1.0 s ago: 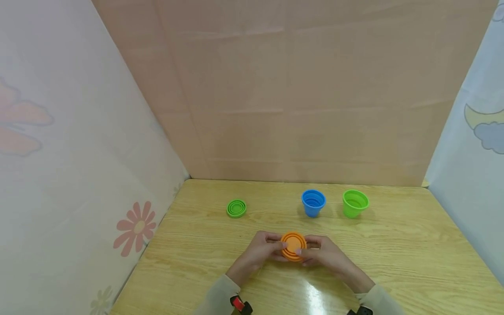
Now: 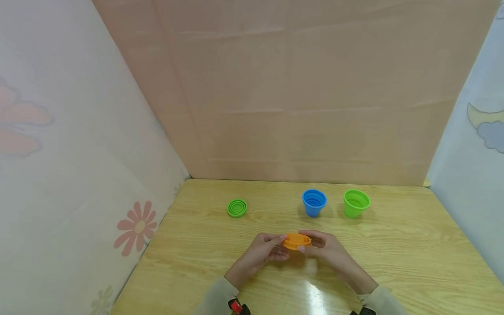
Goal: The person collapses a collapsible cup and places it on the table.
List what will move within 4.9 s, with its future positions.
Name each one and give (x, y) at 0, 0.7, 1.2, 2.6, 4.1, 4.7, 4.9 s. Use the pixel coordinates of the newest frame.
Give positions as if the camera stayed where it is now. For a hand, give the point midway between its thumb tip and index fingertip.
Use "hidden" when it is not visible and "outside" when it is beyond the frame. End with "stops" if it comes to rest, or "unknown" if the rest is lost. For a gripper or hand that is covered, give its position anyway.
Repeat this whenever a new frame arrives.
orange collapsible cup: (297, 241) (295, 242) (293, 243) (282, 227) (277, 211) (274, 207) (274, 207)
left hand: (292, 243) (291, 244) (288, 243) (277, 227) (271, 210) (269, 207) (274, 205)
right hand: (304, 242) (304, 244) (306, 243) (297, 230) (288, 212) (289, 217) (294, 219)

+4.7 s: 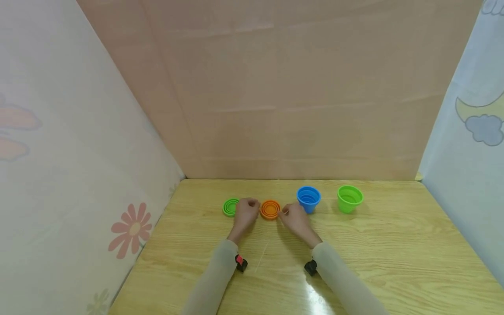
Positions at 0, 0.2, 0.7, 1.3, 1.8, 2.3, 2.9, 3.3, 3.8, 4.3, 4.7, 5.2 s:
blue collapsible cup: (309, 199) (309, 199) (309, 199) (309, 199) (309, 199) (309, 200) (302, 209) (298, 218) (289, 229) (289, 236) (288, 244) (289, 247)
left hand: (264, 205) (269, 204) (291, 214) (304, 202) (307, 197) (310, 199) (302, 209) (297, 218) (289, 230) (288, 236) stops
right hand: (284, 215) (289, 217) (312, 218) (322, 210) (319, 200) (318, 201) (311, 211) (307, 220) (301, 232) (301, 239) stops

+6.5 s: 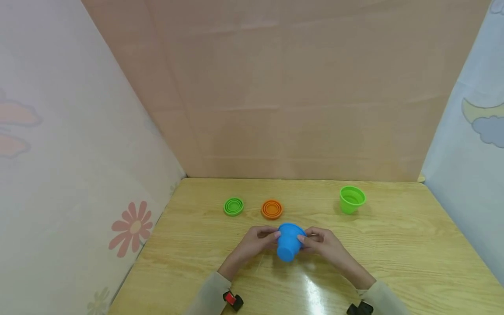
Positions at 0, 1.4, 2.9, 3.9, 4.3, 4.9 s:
left hand: (285, 234) (285, 238) (288, 241) (292, 250) (291, 243) (286, 244)

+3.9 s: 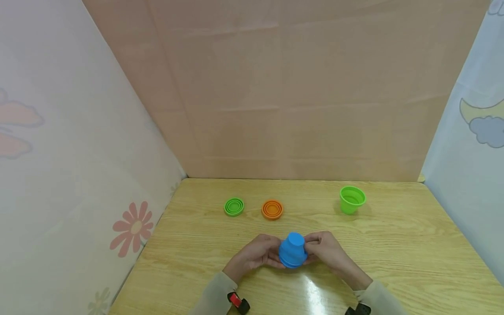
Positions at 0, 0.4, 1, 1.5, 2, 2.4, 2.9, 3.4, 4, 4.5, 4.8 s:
blue collapsible cup: (293, 250) (292, 247) (289, 245) (288, 241) (295, 241) (295, 240) (296, 242) (297, 243) (294, 238) (293, 241) (293, 242)
left hand: (292, 250) (291, 244) (286, 244) (286, 240) (292, 242) (294, 244) (296, 245) (293, 243) stops

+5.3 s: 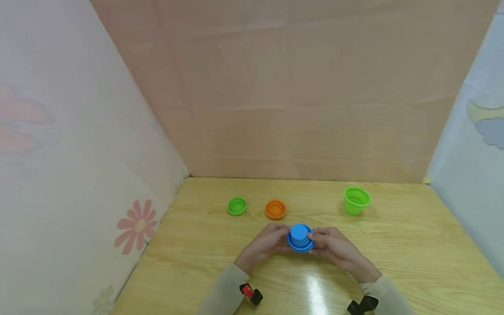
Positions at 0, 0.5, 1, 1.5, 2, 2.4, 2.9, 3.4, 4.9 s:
blue collapsible cup: (300, 238) (301, 242) (300, 248) (299, 251) (295, 243) (298, 240) stops
left hand: (300, 234) (301, 238) (304, 241) (301, 247) (297, 236) (299, 230) (303, 234) stops
right hand: (310, 240) (311, 245) (311, 249) (310, 252) (308, 244) (308, 244) (311, 239) stops

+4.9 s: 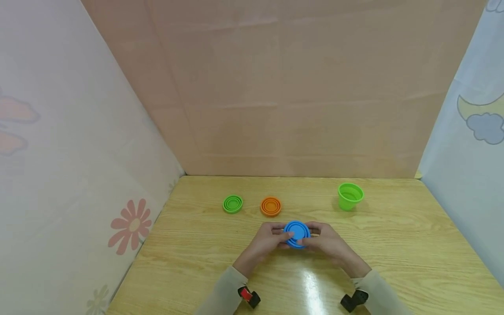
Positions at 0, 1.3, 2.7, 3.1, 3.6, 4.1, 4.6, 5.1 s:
right hand: (304, 236) (305, 231) (309, 231) (306, 232) (309, 228) (310, 226) (310, 228) (309, 231)

